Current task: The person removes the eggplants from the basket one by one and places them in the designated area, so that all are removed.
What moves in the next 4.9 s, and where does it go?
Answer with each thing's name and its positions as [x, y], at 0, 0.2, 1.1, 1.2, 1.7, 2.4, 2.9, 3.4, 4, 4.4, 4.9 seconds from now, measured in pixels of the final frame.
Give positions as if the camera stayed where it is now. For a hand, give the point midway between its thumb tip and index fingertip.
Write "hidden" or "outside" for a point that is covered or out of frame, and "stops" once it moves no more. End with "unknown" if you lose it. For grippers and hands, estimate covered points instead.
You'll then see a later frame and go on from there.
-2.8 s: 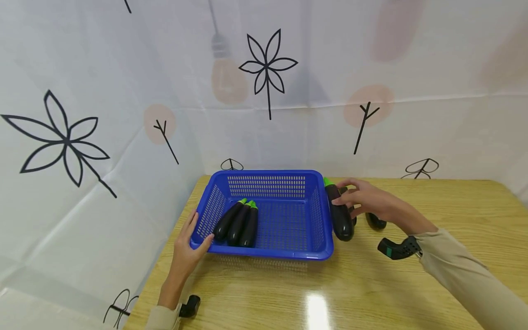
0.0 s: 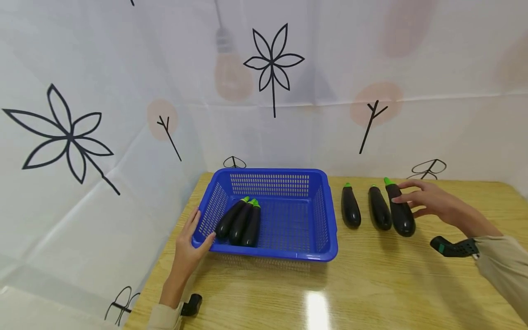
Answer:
dark eggplant with green stem: [400, 209] [406, 210] [411, 212] [410, 212] [408, 212] stops
right hand: [404, 194] [408, 195] [414, 197] [413, 197] [409, 198] [408, 197] [411, 197] [410, 191] [395, 184] [376, 182] [355, 181]

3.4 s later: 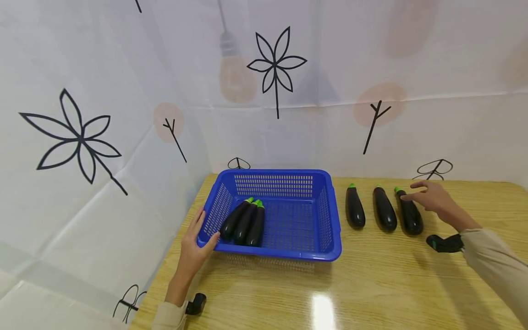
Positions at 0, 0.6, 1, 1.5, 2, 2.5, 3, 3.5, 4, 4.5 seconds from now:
right hand: [415, 192] [399, 184] [379, 182] [358, 181] [336, 184] [313, 192] [298, 196] [286, 200] [274, 208] [265, 220]

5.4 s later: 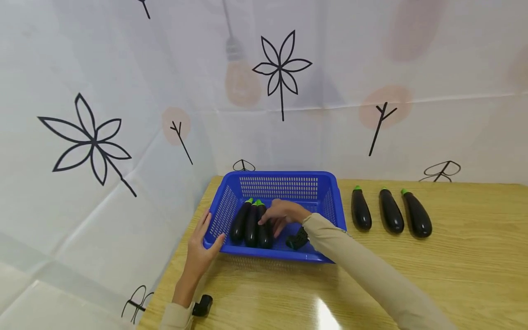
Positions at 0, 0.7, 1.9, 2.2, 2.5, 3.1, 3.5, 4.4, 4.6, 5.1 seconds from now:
dark eggplant with green stem: [264, 225] [270, 218] [287, 213] [291, 213] [295, 213] [302, 212] [311, 210] [332, 209] [336, 208] [346, 208]
right hand: [270, 223] [278, 218] [293, 206] [296, 205] [299, 204] [306, 203] [317, 200] [337, 198] [342, 197] [352, 197]

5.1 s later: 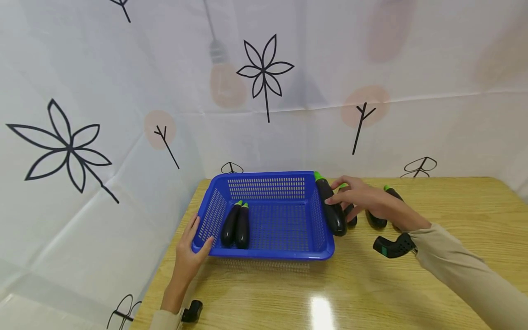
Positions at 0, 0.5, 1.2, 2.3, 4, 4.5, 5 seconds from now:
dark eggplant with green stem: [331, 205] [346, 207] [372, 208] [399, 206] [427, 209] stops
right hand: [336, 195] [350, 196] [377, 197] [405, 197] [434, 200] [434, 200] unknown

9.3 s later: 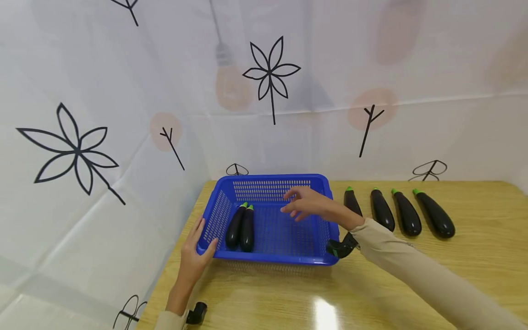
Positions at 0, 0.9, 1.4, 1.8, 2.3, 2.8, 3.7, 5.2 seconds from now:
dark eggplant with green stem: [248, 229] [248, 229] [244, 230] [245, 229] [251, 221] [255, 220] [275, 223] [322, 225]
right hand: [290, 206] [255, 221] [247, 229] [248, 229] [255, 225] [259, 220] [278, 218] [328, 217]

